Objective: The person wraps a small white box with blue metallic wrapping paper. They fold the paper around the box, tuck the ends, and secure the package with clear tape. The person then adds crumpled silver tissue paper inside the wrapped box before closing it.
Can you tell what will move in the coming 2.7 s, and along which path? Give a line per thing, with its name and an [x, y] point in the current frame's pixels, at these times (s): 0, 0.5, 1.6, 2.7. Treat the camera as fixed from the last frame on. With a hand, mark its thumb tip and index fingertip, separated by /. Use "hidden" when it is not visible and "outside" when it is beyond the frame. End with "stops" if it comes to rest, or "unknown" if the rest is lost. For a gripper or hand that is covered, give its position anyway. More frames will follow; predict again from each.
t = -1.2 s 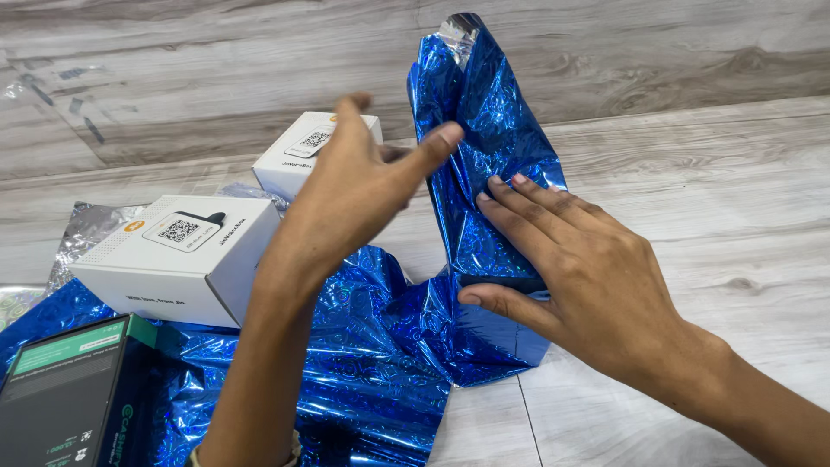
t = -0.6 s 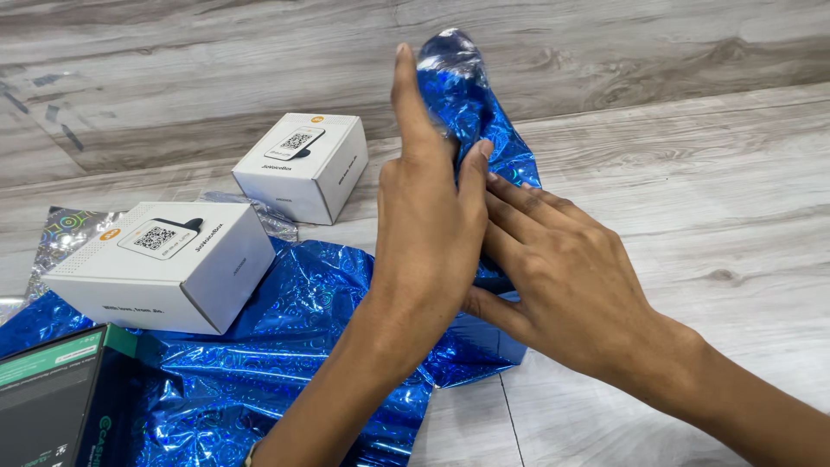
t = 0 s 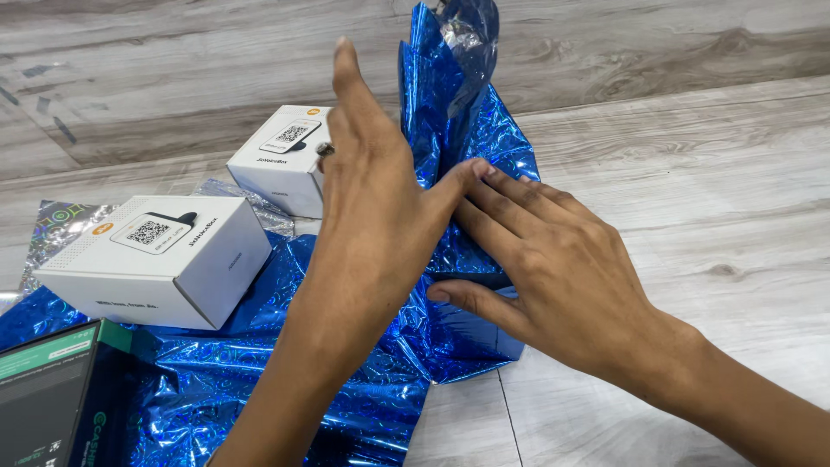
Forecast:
blue metallic wrapping paper: [472, 218] [473, 217] [461, 222] [474, 239]
left hand: [467, 144]/[338, 30] [424, 159]/[371, 83] [434, 198]/[341, 109] [459, 183]/[379, 95]
right hand: [438, 301]/[465, 197] [511, 173]/[481, 166] [466, 218]/[441, 191] [478, 265]/[462, 202]

